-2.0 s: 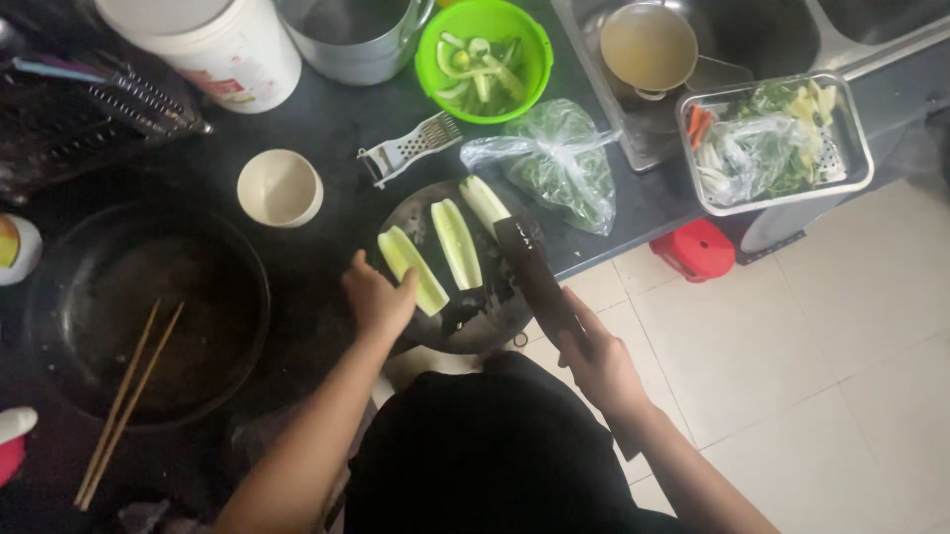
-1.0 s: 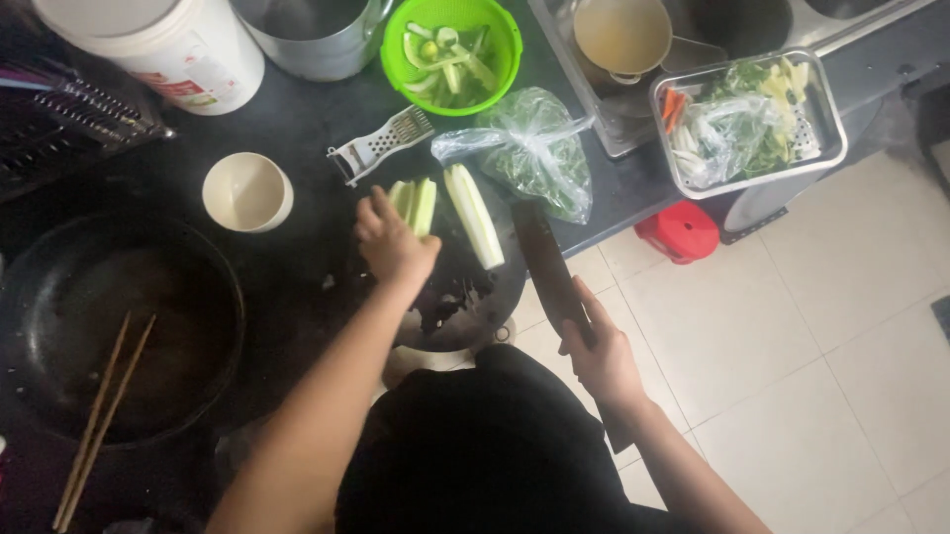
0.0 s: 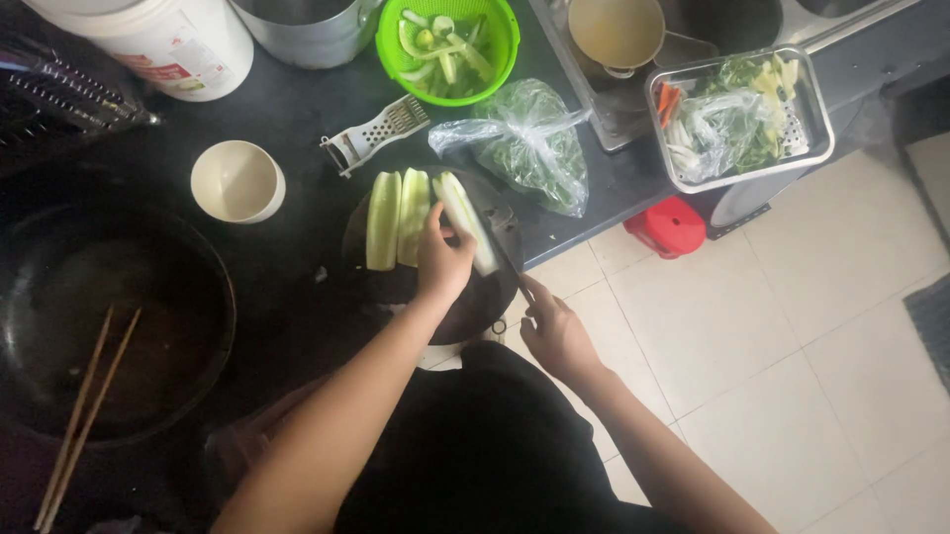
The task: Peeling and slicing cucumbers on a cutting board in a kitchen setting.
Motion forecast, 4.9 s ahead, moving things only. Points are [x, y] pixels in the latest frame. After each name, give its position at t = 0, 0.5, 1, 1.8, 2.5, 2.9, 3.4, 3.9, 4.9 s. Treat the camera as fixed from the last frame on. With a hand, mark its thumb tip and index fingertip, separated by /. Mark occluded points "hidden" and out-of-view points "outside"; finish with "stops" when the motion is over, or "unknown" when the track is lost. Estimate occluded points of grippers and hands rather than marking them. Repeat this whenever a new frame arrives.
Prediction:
large kitchen knife: [506, 261] [489, 249] [485, 247] [485, 242] [479, 251] [478, 255] [487, 261] [539, 238] [499, 229]
peeled cucumber half: [465, 221] [454, 224] [450, 219] [453, 220] [451, 224] [454, 228] [458, 227] [459, 225] [432, 216]
left hand: [469, 235]/[439, 203] [469, 236]/[438, 203] [469, 230]/[440, 193] [470, 236]/[443, 196] [467, 233]/[442, 197] [470, 235]/[444, 201] [478, 241]/[441, 209] [451, 231]/[444, 217] [408, 210]/[421, 187]
right hand: [530, 319]/[524, 280] [502, 292]/[514, 279] [502, 291]/[516, 283] [503, 289]/[515, 280] [490, 281]/[502, 285] [489, 288]/[502, 289] [500, 313]/[518, 314] [548, 304]/[552, 293] [517, 289]/[530, 220]

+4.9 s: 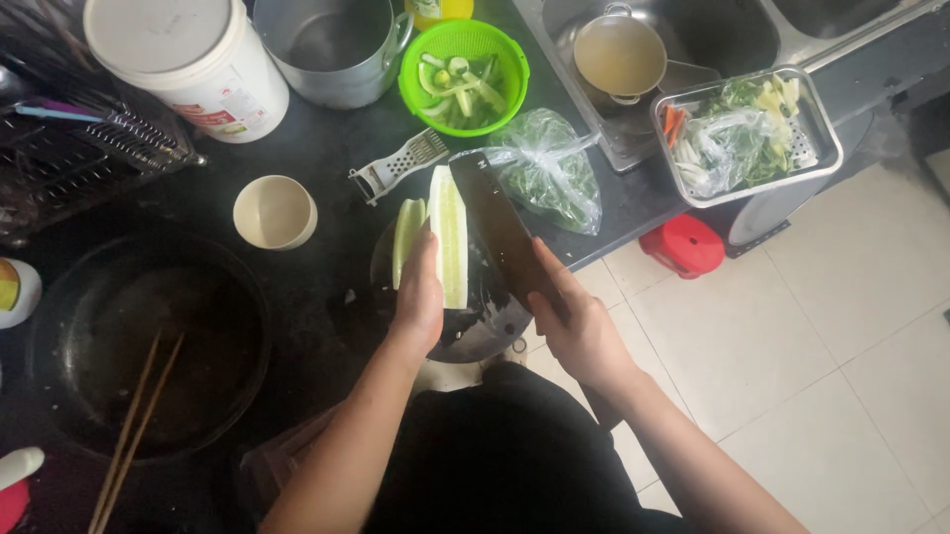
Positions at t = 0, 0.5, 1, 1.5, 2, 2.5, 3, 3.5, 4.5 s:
large kitchen knife: [512, 249] [511, 281] [492, 294] [521, 261] [456, 248] [454, 247] [428, 220] [445, 249] [486, 276]
peeled cucumber half: [448, 237] [439, 231] [426, 209] [387, 187] [434, 202] [431, 202] [429, 206] [417, 203] [409, 197]
left hand: [427, 236]/[439, 214] [419, 230]/[434, 218] [405, 204]/[423, 188] [356, 182]/[392, 165] [408, 204]/[421, 177] [419, 212]/[419, 177] [418, 218]/[412, 184] [393, 209]/[405, 182] [399, 203]/[399, 173]
right hand: [532, 305]/[541, 239] [535, 330]/[536, 263] [533, 354]/[527, 290] [556, 343]/[557, 300] [502, 318]/[486, 252] [499, 319]/[484, 257] [487, 311]/[472, 251] [505, 335]/[491, 281] [541, 343]/[524, 300]

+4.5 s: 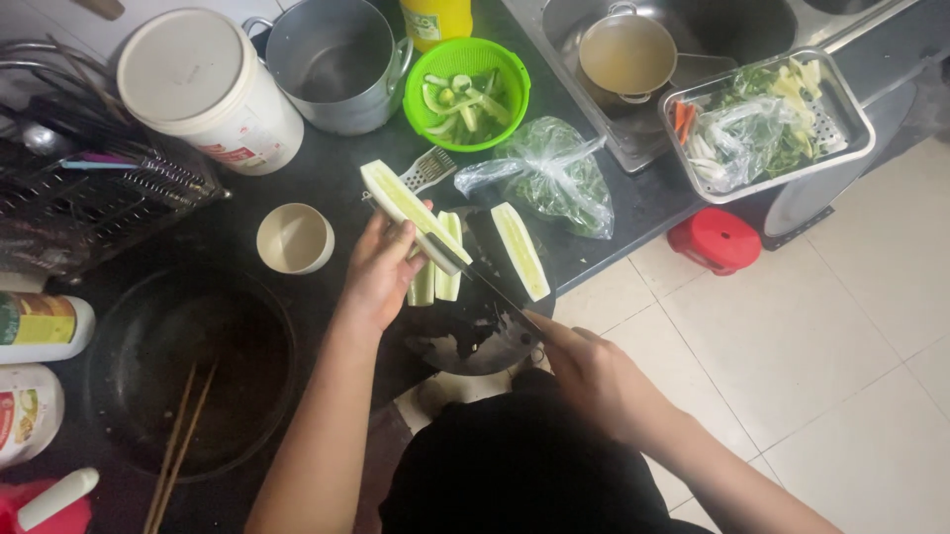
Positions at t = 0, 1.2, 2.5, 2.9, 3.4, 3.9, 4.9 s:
large kitchen knife: [493, 289] [493, 255] [545, 254] [573, 274] [585, 250] [580, 254] [539, 234]
peeled cucumber half: [416, 217] [428, 182] [446, 94] [445, 99] [475, 262] [481, 285] [481, 285]
peeled cucumber half: [520, 251] [520, 251] [520, 251] [520, 251] [520, 251] [529, 250] [482, 204]
left hand: [406, 223]/[406, 193] [420, 200]/[412, 172] [449, 34]/[447, 77] [460, 56]/[431, 97] [477, 246]/[451, 229] [539, 267]/[508, 237] [459, 189]/[484, 175]
right hand: [552, 354]/[533, 311] [563, 332]/[536, 277] [589, 336]/[583, 295] [607, 349]/[605, 310] [614, 309]/[611, 269] [608, 314]/[604, 276] [570, 305]/[562, 263]

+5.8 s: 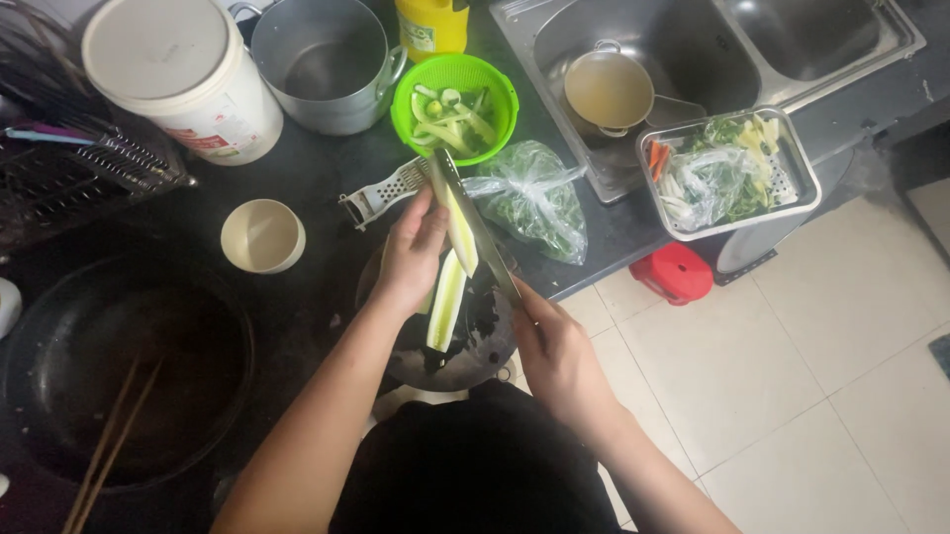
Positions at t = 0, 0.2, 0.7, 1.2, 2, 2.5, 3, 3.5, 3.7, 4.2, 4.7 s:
large kitchen knife: [484, 240] [482, 255] [496, 279] [540, 273] [508, 233] [502, 246] [497, 284] [496, 288] [516, 281] [465, 254] [469, 248]
peeled cucumber half: [454, 217] [448, 204] [427, 181] [409, 212] [443, 234] [433, 217] [423, 206] [398, 198] [390, 186] [417, 193] [422, 198]
left hand: [446, 212]/[440, 177] [434, 199]/[435, 171] [405, 176]/[404, 152] [389, 195]/[402, 175] [424, 213]/[443, 200] [411, 196]/[427, 182] [403, 184]/[421, 167] [373, 180]/[391, 168] [359, 173]/[368, 156] [390, 188]/[401, 162] [403, 193]/[405, 156]
right hand: [519, 320]/[510, 277] [520, 334]/[512, 287] [539, 363]/[529, 318] [568, 349]/[555, 328] [549, 291]/[550, 231] [546, 306]/[541, 247] [546, 335]/[536, 278] [544, 346]/[536, 288] [549, 346]/[550, 295] [526, 335]/[515, 284] [530, 329]/[514, 278]

